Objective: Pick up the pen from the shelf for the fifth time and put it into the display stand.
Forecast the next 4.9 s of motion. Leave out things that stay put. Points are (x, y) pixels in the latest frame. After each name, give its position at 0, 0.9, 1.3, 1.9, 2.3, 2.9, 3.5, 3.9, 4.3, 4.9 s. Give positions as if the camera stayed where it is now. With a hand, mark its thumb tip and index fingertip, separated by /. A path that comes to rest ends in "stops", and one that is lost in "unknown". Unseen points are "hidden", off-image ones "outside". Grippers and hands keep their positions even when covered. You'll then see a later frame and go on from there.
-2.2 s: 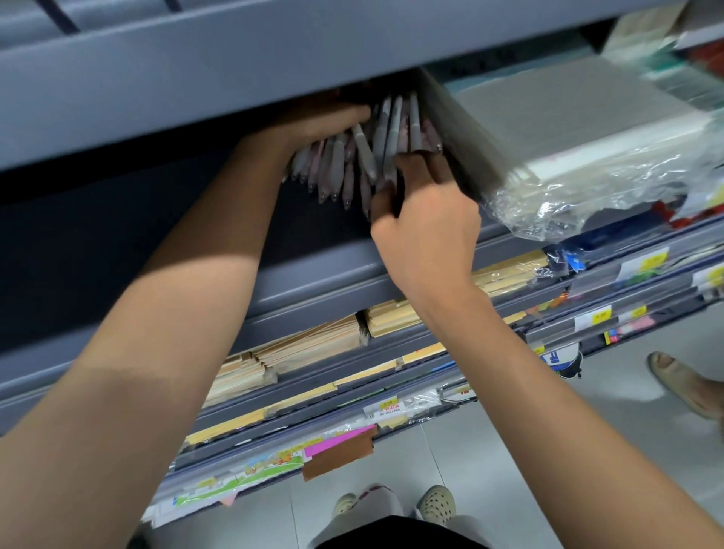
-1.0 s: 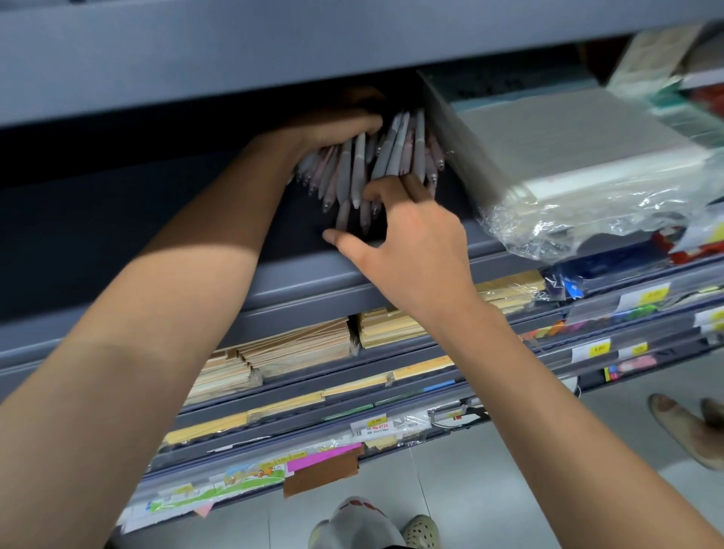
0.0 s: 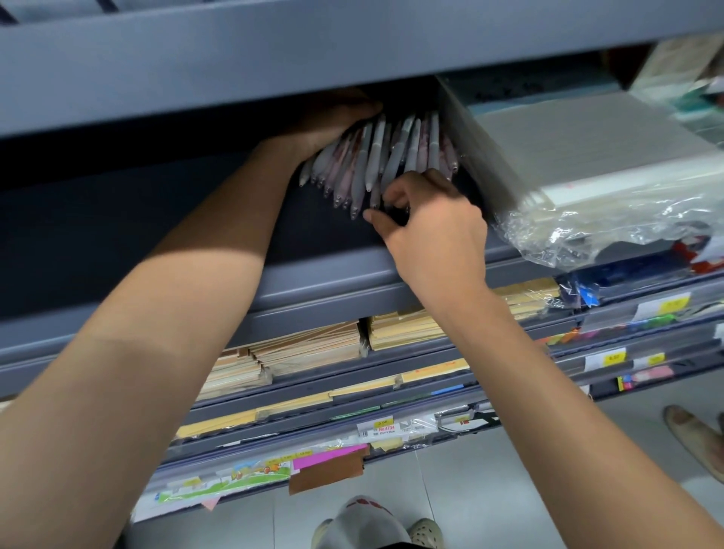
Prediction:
bunch of grey and pink pens: (346, 161) (356, 170) (352, 172) (317, 175) (302, 179) (279, 183) (185, 323) outside hidden outside
grey pen: hidden hidden hidden (375, 167) (365, 160) (352, 149) (373, 240) (162, 522) outside outside
light grey pen: hidden hidden hidden hidden hidden hidden (164, 250) outside hidden outside
left hand: (376, 106)/(378, 113) (374, 147)/(373, 174) (378, 164)/(364, 186) (346, 182)/(314, 201) (310, 195)/(292, 203) (299, 186)/(285, 207) (235, 321)/(228, 308) outside outside outside
right hand: (369, 207)/(389, 201) (405, 204)/(411, 189) (418, 209)/(415, 206) (386, 165)/(394, 162) (375, 162)/(383, 141) (368, 139)/(374, 164) (373, 262)/(369, 291) outside outside outside

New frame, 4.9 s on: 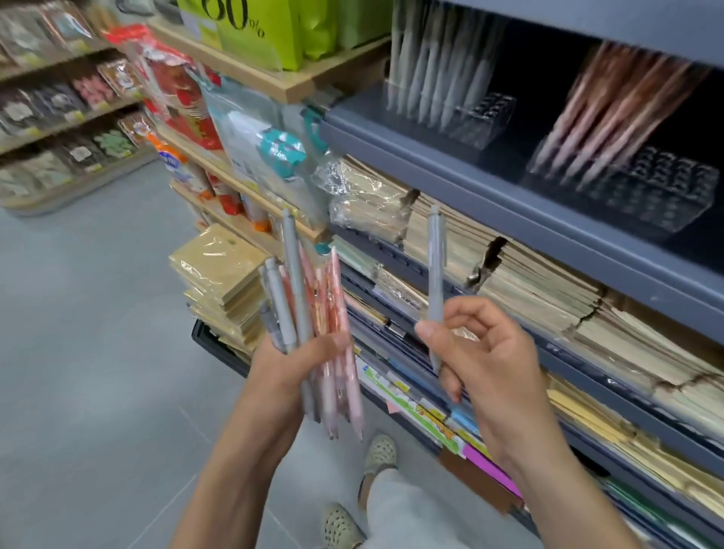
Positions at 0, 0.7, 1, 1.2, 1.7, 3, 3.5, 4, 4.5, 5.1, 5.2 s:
bunch of grey and pink pens: (312, 337) (347, 187) (354, 168) (352, 154) (347, 136) (342, 140) (345, 144) (341, 136) (372, 148) (447, 184) (455, 186)
grey pen: (436, 289) (493, 121) (504, 118) (506, 114) (488, 82) (475, 78) (477, 80) (473, 79) (473, 79) hidden hidden
pink patterned pen: (345, 343) (369, 197) (375, 182) (373, 169) (363, 151) (356, 157) (359, 162) (357, 153) (389, 169) (652, 174) outside
light grey pen: (299, 311) (339, 168) (350, 149) (349, 137) (343, 120) (341, 126) (344, 132) (340, 124) (372, 135) (449, 160) (457, 161)
left hand: (345, 347)/(334, 318) (366, 188)/(363, 191) (373, 178)/(373, 175) (371, 168)/(370, 158) (362, 158)/(365, 138) (357, 155)/(363, 141) (361, 159)/(364, 147) (360, 151)/(360, 137) (396, 159)/(395, 146) (477, 199)/(474, 199) (484, 207)/(481, 206)
right hand: (422, 331)/(433, 323) (466, 146)/(467, 131) (479, 146)/(479, 125) (480, 136)/(481, 121) (480, 93)/(490, 87) (472, 97)/(478, 95) (472, 86)/(477, 92) (475, 95)/(480, 95) (374, 187)/(386, 191) (592, 205)/(588, 199) (662, 192)/(670, 184)

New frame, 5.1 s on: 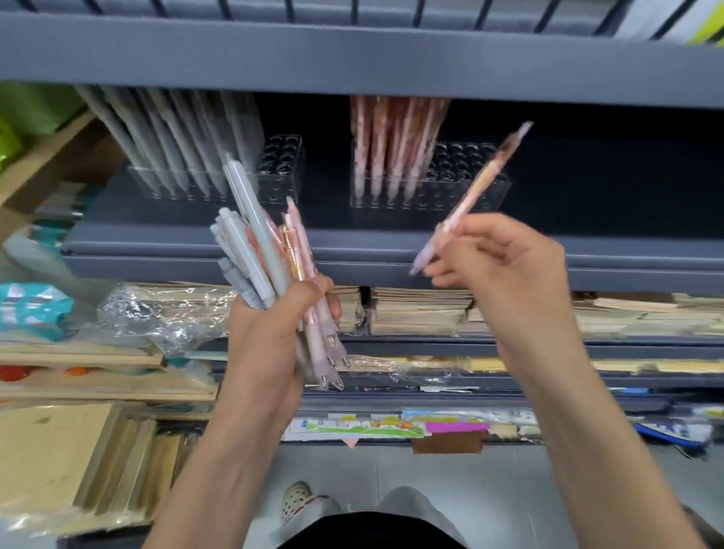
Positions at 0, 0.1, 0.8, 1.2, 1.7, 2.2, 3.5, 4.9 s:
bunch of grey and pink pens: (283, 283) (293, 283) (279, 298) (265, 297) (304, 286) (337, 279) (304, 300) (197, 301)
pink patterned pen: (472, 198) (527, 168) (442, 138) (435, 139) hidden hidden hidden hidden
pink patterned pen: (311, 277) (321, 277) (313, 284) (310, 273) (359, 264) (400, 260) (436, 153) hidden
light grey pen: (268, 255) (278, 255) (258, 268) (247, 268) (301, 252) (341, 246) (299, 267) (234, 203)
left hand: (326, 287)/(321, 281) (338, 291)/(334, 288) (328, 308)/(309, 301) (313, 295)/(309, 290) (360, 292)/(349, 280) (390, 288)/(385, 273) (346, 297)/(333, 284) (239, 316)/(235, 296)
right hand: (437, 243)/(431, 241) (483, 203)/(485, 194) (443, 146)/(443, 153) (440, 146)/(446, 158) (412, 194)/(414, 226) (408, 229)/(409, 238) (447, 113)/(446, 118) (246, 161)/(230, 166)

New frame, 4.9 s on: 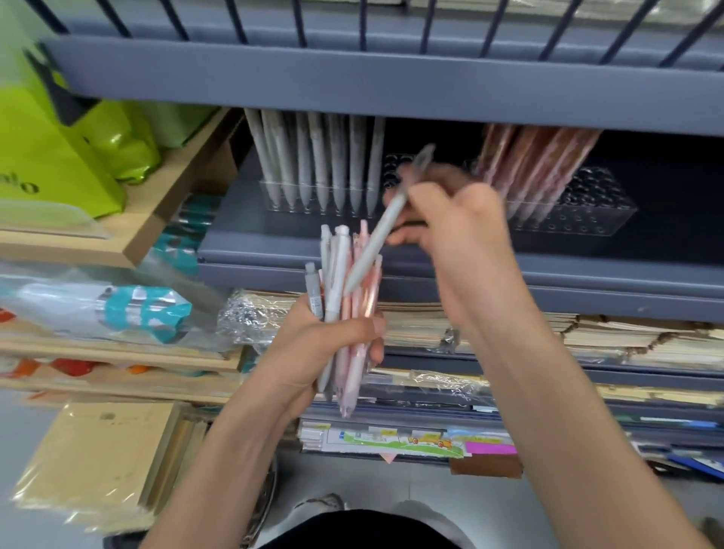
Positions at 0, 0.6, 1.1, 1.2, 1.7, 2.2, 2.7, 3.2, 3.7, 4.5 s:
bunch of grey and pink pens: (343, 315) (275, 303) (264, 308) (264, 307) (262, 302) (310, 317) (410, 315) (475, 321) (470, 336) (484, 330)
light grey pen: (388, 221) (438, 147) (400, 138) (401, 134) (398, 137) (395, 145) stops
pink patterned pen: hidden hidden hidden hidden (276, 296) (332, 305) (477, 278) (672, 196) (589, 147) (592, 160)
pink patterned pen: hidden hidden hidden hidden hidden hidden (433, 296) (494, 303) (489, 312) (528, 299)
left hand: (385, 331)/(378, 311) (314, 297)/(311, 285) (299, 300)/(298, 286) (306, 298)/(300, 284) (305, 299)/(300, 285) (356, 328)/(348, 311) (455, 307)/(450, 302) (505, 309)/(506, 304) (515, 323)/(486, 312) (543, 318)/(514, 312)
right hand: (406, 181)/(395, 186) (475, 162)/(466, 167) (424, 105)/(426, 105) (426, 113)/(422, 114) (422, 138)/(416, 128) (328, 277)/(348, 273) (510, 233)/(506, 229) (664, 204)/(655, 195) (626, 148)/(596, 148) (600, 187)/(590, 195)

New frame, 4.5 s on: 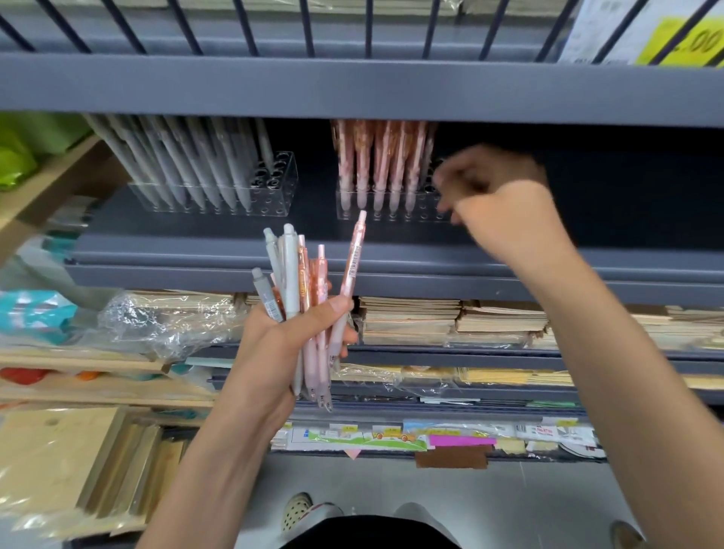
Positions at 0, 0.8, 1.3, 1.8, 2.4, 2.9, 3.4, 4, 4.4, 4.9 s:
bunch of grey and pink pens: (302, 317) (312, 300) (293, 314) (295, 319) (335, 319) (360, 331) (344, 333) (310, 331) (315, 317) (349, 321)
pink patterned pen: (348, 285) (488, 136) (444, 142) (432, 150) hidden hidden hidden hidden hidden hidden
pink patterned pen: (322, 323) (332, 309) (309, 319) (323, 324) (367, 329) (424, 268) (495, 145) (436, 154) (436, 155) hidden
pink patterned pen: (307, 317) (321, 301) (297, 315) (305, 319) (349, 317) (373, 329) (358, 333) (331, 329) (341, 322) (401, 288)
left hand: (349, 303)/(347, 299) (351, 273)/(340, 283) (325, 298)/(324, 305) (335, 306)/(334, 307) (384, 316)/(376, 308) (408, 327)/(397, 314) (376, 301)/(367, 314) (353, 313)/(344, 308) (367, 317)/(352, 310) (395, 308)/(391, 308)
right hand: (440, 175)/(434, 184) (540, 133)/(519, 121) (478, 114)/(461, 121) (453, 122)/(444, 140) (388, 249)/(391, 264) (434, 244)/(426, 248) (522, 150)/(510, 141) (448, 138)/(445, 137) (429, 189)/(424, 193) (418, 243)/(413, 250)

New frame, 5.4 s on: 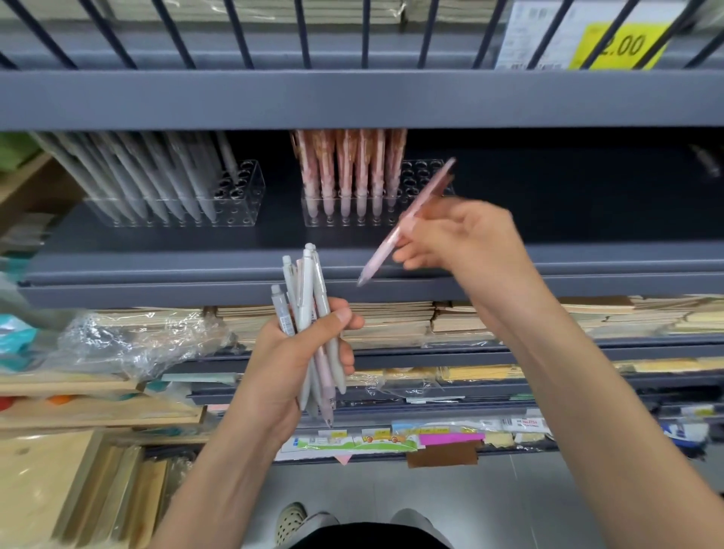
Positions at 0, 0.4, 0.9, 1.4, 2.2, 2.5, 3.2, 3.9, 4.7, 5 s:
bunch of grey and pink pens: (311, 331) (290, 334) (260, 333) (251, 330) (174, 325) (116, 325) (56, 336) (64, 345) (254, 323) (319, 321)
pink patterned pen: (407, 221) (421, 158) (400, 171) stops
light grey pen: (327, 317) (314, 324) (288, 322) (282, 318) (236, 265) (233, 200) (224, 155) stops
pink patterned pen: hidden (298, 334) (271, 333) (264, 329) (188, 326) (130, 323) (79, 342) (93, 350) (330, 257) (502, 168)
left hand: (353, 313)/(349, 309) (325, 303)/(326, 319) (295, 311)/(306, 306) (285, 309)/(297, 310) (204, 311)/(227, 310) (147, 302)/(164, 305) (98, 315)/(105, 333) (103, 326)/(114, 331) (277, 291)/(297, 305) (342, 287)/(357, 297)
right hand: (405, 228)/(401, 226) (428, 155)/(422, 156) (404, 160)/(409, 168) (411, 202)/(397, 194) (235, 256)/(242, 252) (235, 215)/(229, 209) (230, 141)/(245, 142) (146, 266)/(149, 274) (331, 258)/(329, 251) (493, 179)/(497, 166)

